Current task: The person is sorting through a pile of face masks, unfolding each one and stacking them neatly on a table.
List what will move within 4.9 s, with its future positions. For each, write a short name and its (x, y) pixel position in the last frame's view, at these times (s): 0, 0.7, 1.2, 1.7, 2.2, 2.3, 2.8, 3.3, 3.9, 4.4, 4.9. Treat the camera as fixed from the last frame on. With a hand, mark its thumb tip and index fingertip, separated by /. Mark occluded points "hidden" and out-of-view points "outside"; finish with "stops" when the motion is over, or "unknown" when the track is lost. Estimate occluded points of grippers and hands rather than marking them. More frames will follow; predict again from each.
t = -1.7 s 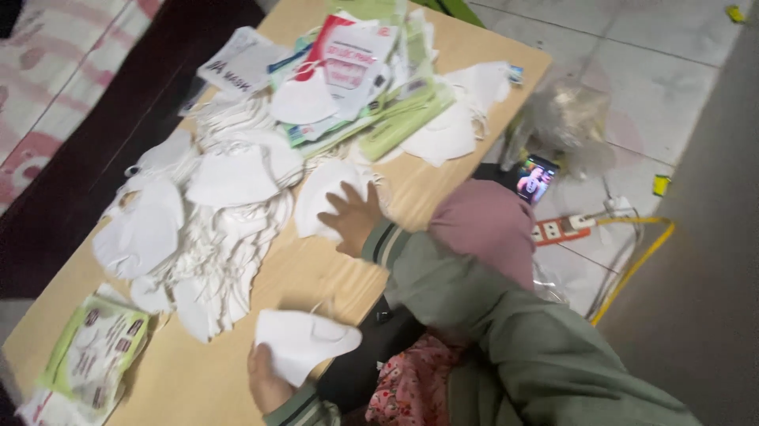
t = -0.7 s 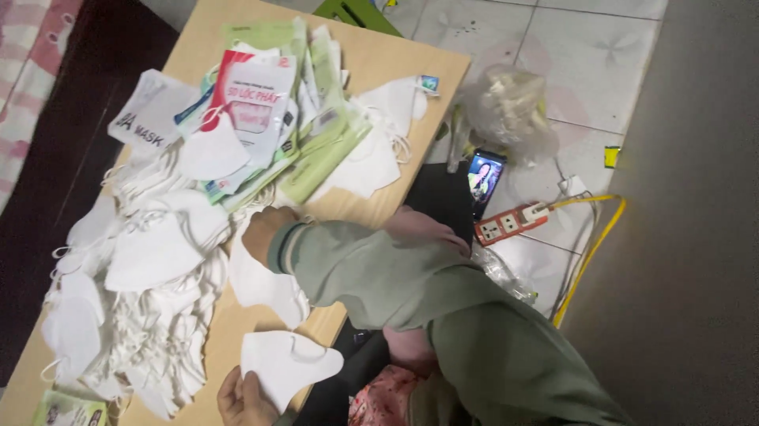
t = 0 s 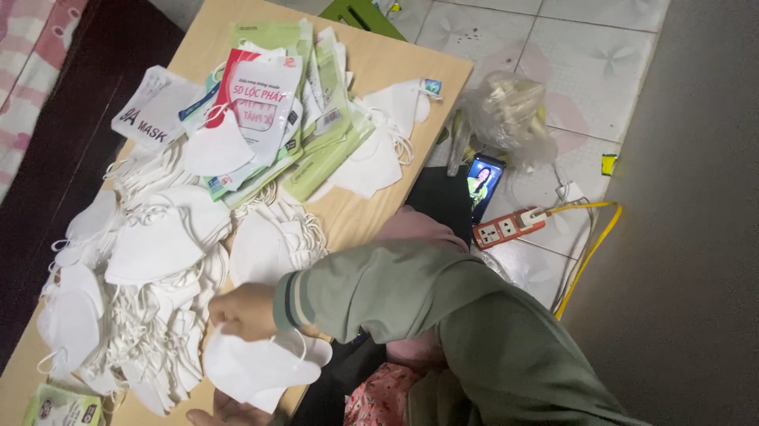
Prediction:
stack of white face masks: (311, 353) (275, 354) (281, 352) (276, 375) (301, 368) (302, 368) (277, 363) (278, 362) hidden hidden (282, 375)
white face mask: (255, 364) (273, 356) (279, 353) (267, 381) hidden hidden hidden hidden hidden hidden hidden
white face mask: (261, 251) (261, 251) (218, 292) (256, 361) (221, 372) (235, 376) (257, 367) (259, 368) hidden hidden hidden
white face mask: hidden hidden hidden (263, 258) (263, 258) (263, 258) (259, 267) (258, 271) (226, 349) (245, 362) (272, 370)
left hand: (237, 379)/(233, 366) (244, 375)/(237, 364) (247, 374)/(241, 361) (215, 394)/(232, 363) (219, 389)/(229, 366) (225, 387)/(232, 367) (235, 381)/(234, 371) (241, 382)/(206, 376) unknown
right hand: (223, 326)/(222, 321) (259, 260)/(248, 246) (234, 275)/(194, 251) (244, 342)/(231, 328) (224, 352)/(207, 334) (233, 352)/(217, 337) (256, 275)/(237, 251) (262, 269)/(237, 246) (223, 341)/(206, 325) (230, 358)/(214, 333) (234, 351)/(220, 326)

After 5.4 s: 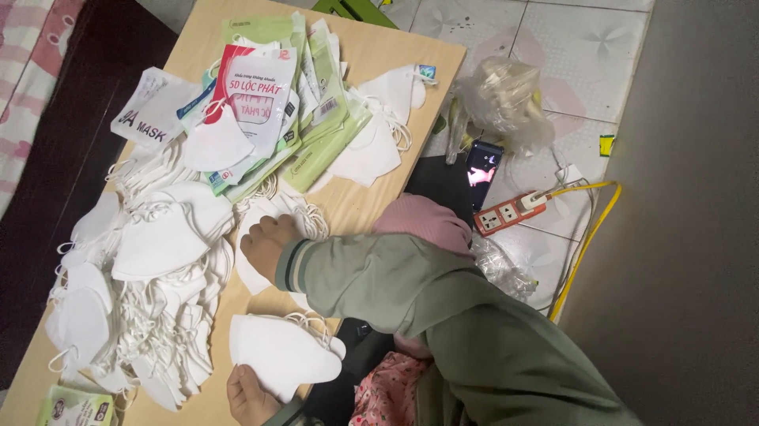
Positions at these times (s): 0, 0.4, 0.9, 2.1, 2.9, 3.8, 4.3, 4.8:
stack of white face masks: (288, 354) (288, 355) (288, 355) hidden (292, 354) (312, 357) (296, 358) (298, 348)
white face mask: (263, 256) (261, 257) (261, 261) (268, 367) (276, 353) hidden hidden hidden
white face mask: hidden hidden hidden (272, 256) (266, 261) (245, 350) (281, 359) (284, 348)
right hand: (269, 256)/(256, 244) (263, 252)/(258, 248) (245, 254)/(239, 250) (241, 334)/(241, 333) (279, 260)/(263, 228) (230, 316)/(217, 304) (245, 316)/(243, 301) (288, 244)/(268, 215)

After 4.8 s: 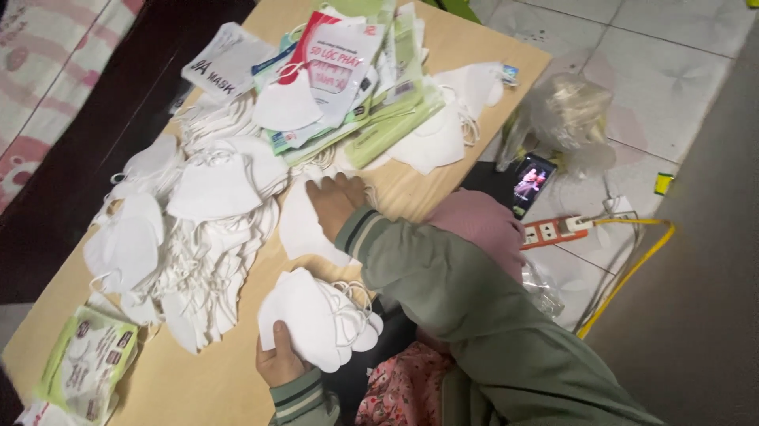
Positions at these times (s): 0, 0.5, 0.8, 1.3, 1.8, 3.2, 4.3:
white face mask: (310, 222) (261, 223) (270, 301) (276, 316) (279, 315) (287, 312) hidden
white face mask: hidden hidden (309, 212) (309, 212) (307, 215) (313, 215) (289, 309)
left hand: (276, 328)/(277, 317) (276, 330)/(274, 316) (248, 349)/(270, 325) (265, 333)/(264, 319) (268, 334)/(257, 322) (268, 335)/(270, 327) (259, 338)/(270, 327)
right hand: (328, 217)/(314, 185) (289, 208)/(286, 199) (282, 273)/(279, 267) (321, 221)/(318, 187) (324, 215)/(320, 212) (313, 249)/(328, 226) (300, 303)/(287, 295)

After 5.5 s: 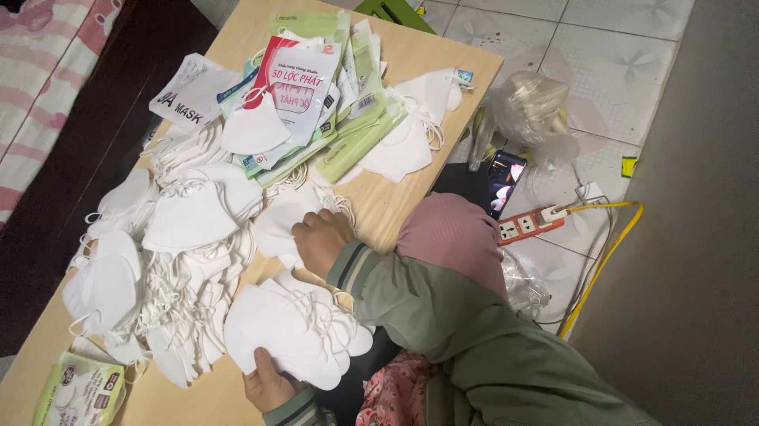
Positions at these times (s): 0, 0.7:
stack of white face masks: (302, 331) (299, 348)
white face mask: (285, 228) (279, 339)
left hand: (257, 354)/(261, 343) (238, 379)/(255, 350)
right hand: (296, 257)/(300, 237) (280, 334)/(267, 322)

